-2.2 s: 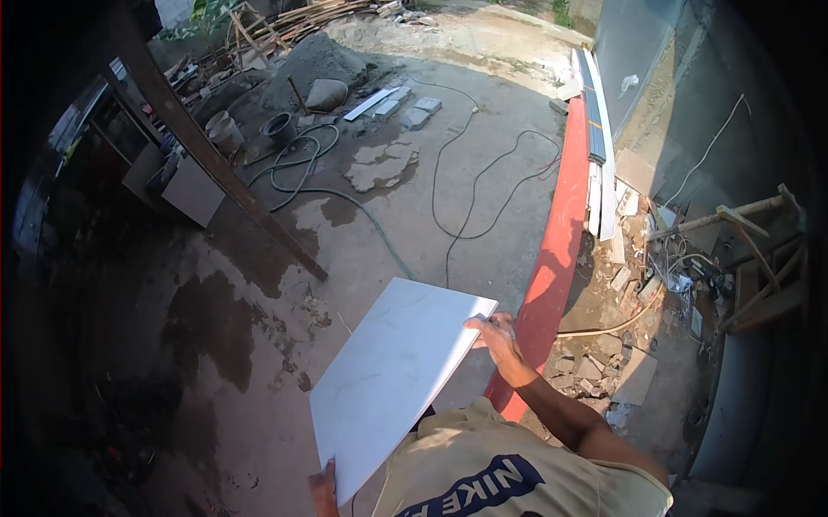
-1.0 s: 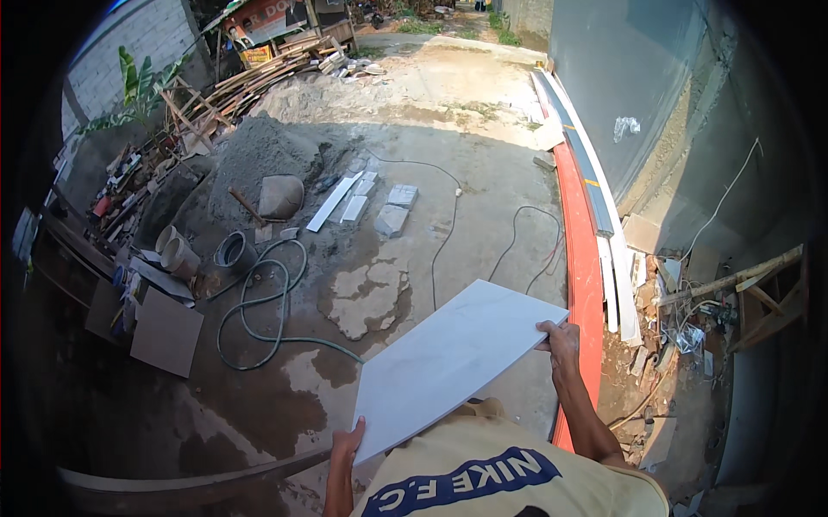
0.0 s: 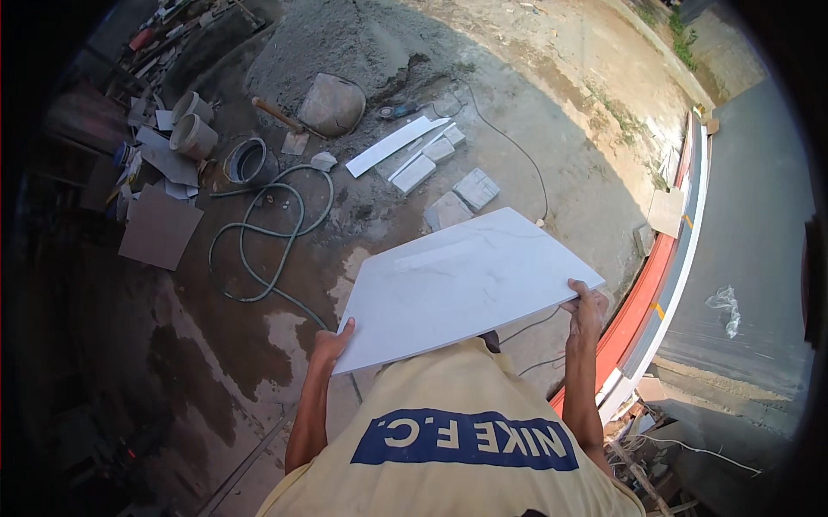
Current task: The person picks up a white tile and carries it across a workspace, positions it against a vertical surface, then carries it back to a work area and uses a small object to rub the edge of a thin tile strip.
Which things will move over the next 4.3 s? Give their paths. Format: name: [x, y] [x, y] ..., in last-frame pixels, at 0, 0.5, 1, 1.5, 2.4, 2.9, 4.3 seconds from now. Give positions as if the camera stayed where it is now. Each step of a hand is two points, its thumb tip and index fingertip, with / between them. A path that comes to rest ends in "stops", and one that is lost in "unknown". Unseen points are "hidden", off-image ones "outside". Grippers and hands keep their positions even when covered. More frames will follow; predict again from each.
large white marble-pattern tile: [459, 284] [502, 144] [497, 89] [498, 87] [444, 173] [446, 177] [443, 196]
left hand: [354, 321]/[340, 341] [431, 216]/[419, 249] [469, 145]/[468, 185] [525, 142]/[543, 169] [495, 214]/[512, 217] [505, 206]/[511, 208] [489, 221]/[498, 234]
right hand: [574, 280]/[572, 281] [579, 109]/[575, 111] [548, 45]/[542, 47] [495, 27]/[493, 29] [420, 119]/[418, 122] [441, 121]/[440, 123] [434, 139]/[432, 138]

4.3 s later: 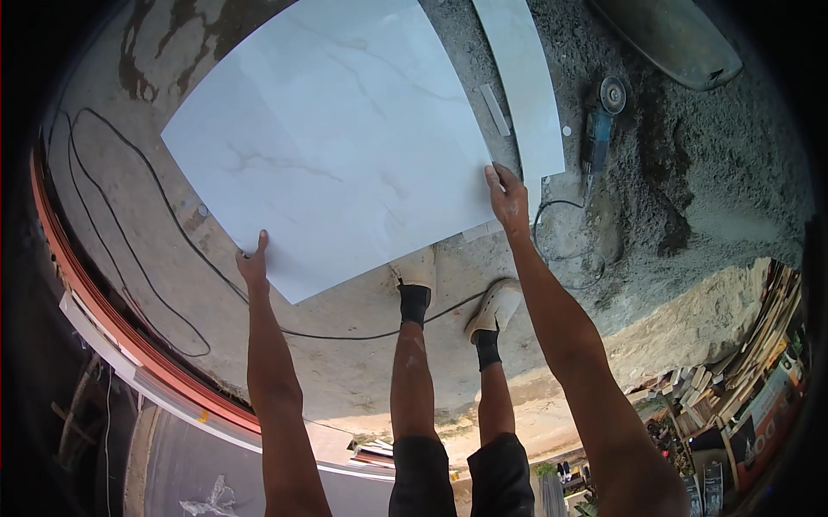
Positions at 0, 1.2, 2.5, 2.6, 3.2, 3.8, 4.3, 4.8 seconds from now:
large white marble-pattern tile: [334, 142] [344, 152] [364, 164] [359, 166] [362, 175] [347, 162] [341, 173] [328, 171]
left hand: [265, 233]/[251, 240] [278, 255]/[259, 256] [292, 262]/[275, 263] [290, 265]/[273, 266] [289, 269]/[272, 271] [275, 266]/[271, 271] [268, 263]/[264, 272] [248, 256]/[239, 265]
right hand: [492, 169]/[499, 166] [494, 195]/[501, 191] [506, 210]/[512, 205] [502, 213]/[507, 207] [503, 227]/[508, 225] [498, 204]/[501, 199] [494, 208]/[498, 200] [480, 197]/[485, 199]

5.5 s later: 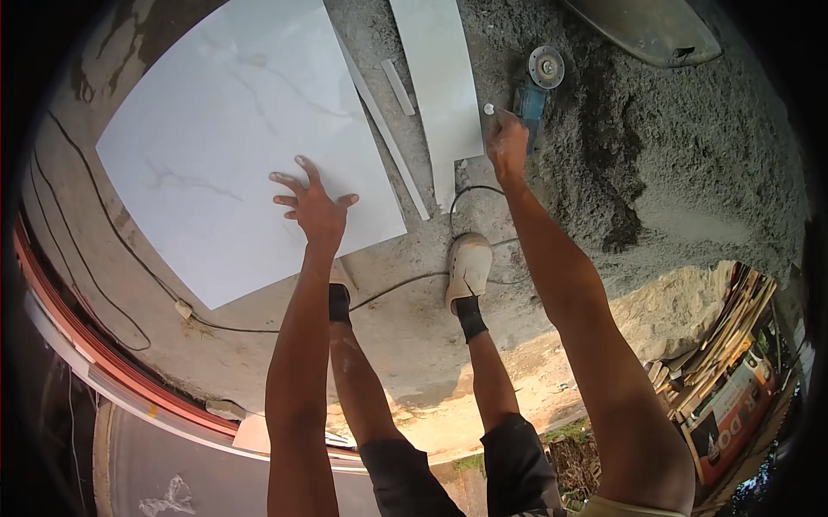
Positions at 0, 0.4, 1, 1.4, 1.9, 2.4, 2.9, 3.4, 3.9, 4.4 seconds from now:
wide off-white tile strip: [440, 65] [440, 65] [440, 65] [416, 28] [412, 47] [368, 172] [305, 171] [313, 143] [319, 140] [317, 132]
left hand: [350, 201]/[298, 159] [346, 206]/[294, 162] [350, 203]/[297, 159] [353, 203]/[298, 161] [353, 195]/[293, 154] [305, 126]/[290, 115] [256, 131]/[239, 133] [276, 105]/[268, 119] [302, 76]/[267, 77] outside
right hand: [491, 119]/[491, 111] [485, 117]/[484, 113] [496, 126]/[490, 124] [470, 100]/[481, 114] [468, 84]/[476, 110] [436, 153]/[439, 180] [371, 249]/[373, 256] [381, 232]/[381, 245] [382, 234]/[380, 246] [377, 247]/[373, 259]

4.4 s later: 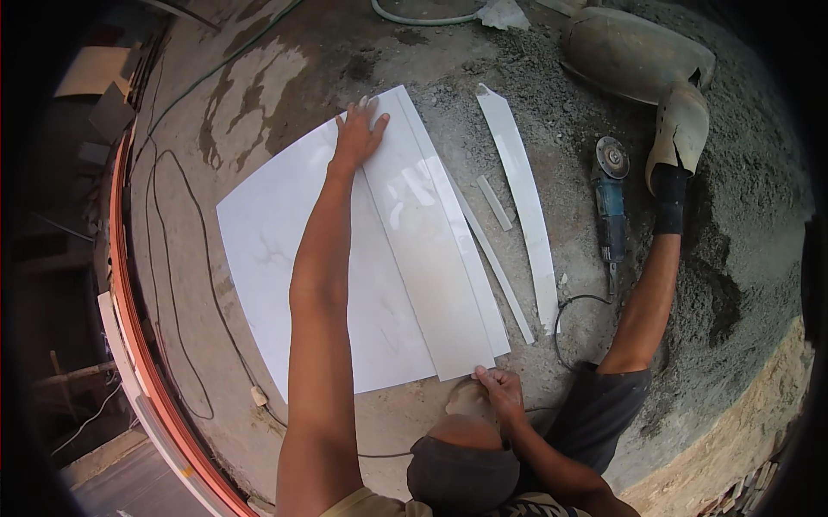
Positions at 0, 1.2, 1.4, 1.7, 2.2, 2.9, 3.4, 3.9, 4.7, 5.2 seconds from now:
wide off-white tile strip: [428, 233] [424, 231] [421, 244] [422, 243] [422, 245] [420, 247] [416, 250] [418, 250] [423, 251] [416, 250]
left hand: [388, 117]/[374, 98] [392, 92]/[386, 87] [384, 96]/[376, 92] stops

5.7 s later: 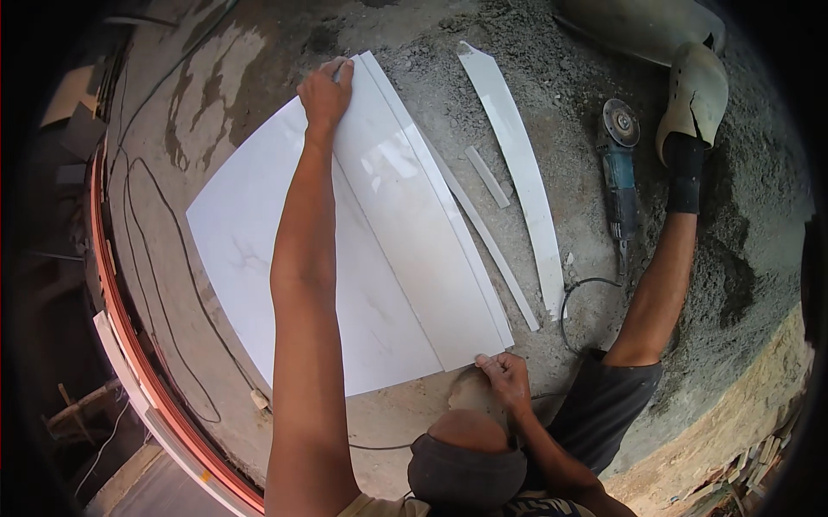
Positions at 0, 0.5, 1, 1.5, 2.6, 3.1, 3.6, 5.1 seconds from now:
left hand: [351, 62]/[345, 59] [349, 63]/[344, 59] [348, 61]/[346, 57] [348, 62]/[344, 59] [348, 60]/[342, 57] [347, 58]/[340, 53] [352, 60]/[340, 58] [370, 88]/[353, 79]
right hand: [480, 357]/[483, 373] [482, 359]/[482, 371] [480, 358]/[484, 374] [480, 359]/[485, 376] [480, 360]/[486, 378] [491, 376]/[502, 377] [578, 305]/[561, 296] [433, 100]/[441, 93]

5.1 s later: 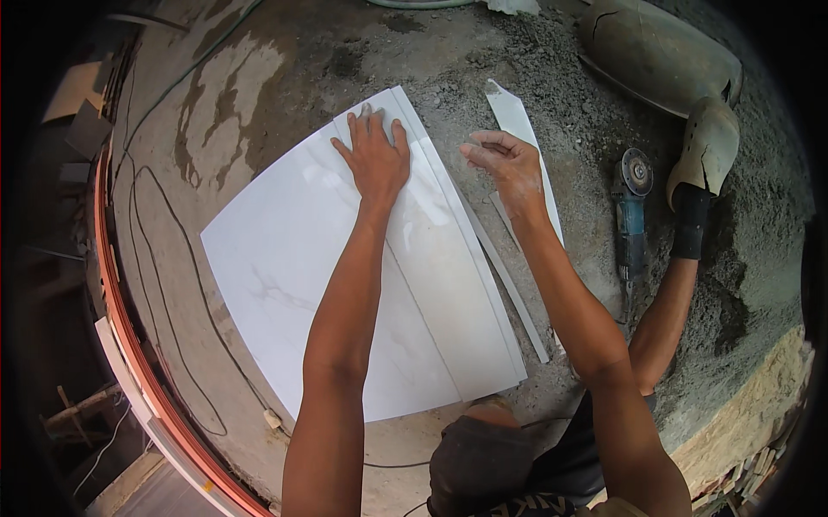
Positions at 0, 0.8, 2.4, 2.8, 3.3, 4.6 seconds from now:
small white round disc: hidden [406, 78] [434, 159] [454, 202] [483, 266] hidden
left hand: [398, 124]/[379, 111] [399, 123]/[384, 111] [395, 118]/[387, 109] [396, 120]/[387, 111] [395, 119]/[386, 110] [456, 267]/[392, 236]
right hand: [466, 149]/[472, 139] [405, 82]/[403, 72] [440, 164]/[437, 152] [463, 214]/[457, 205] [488, 284]/[483, 270] [536, 374]/[533, 368]

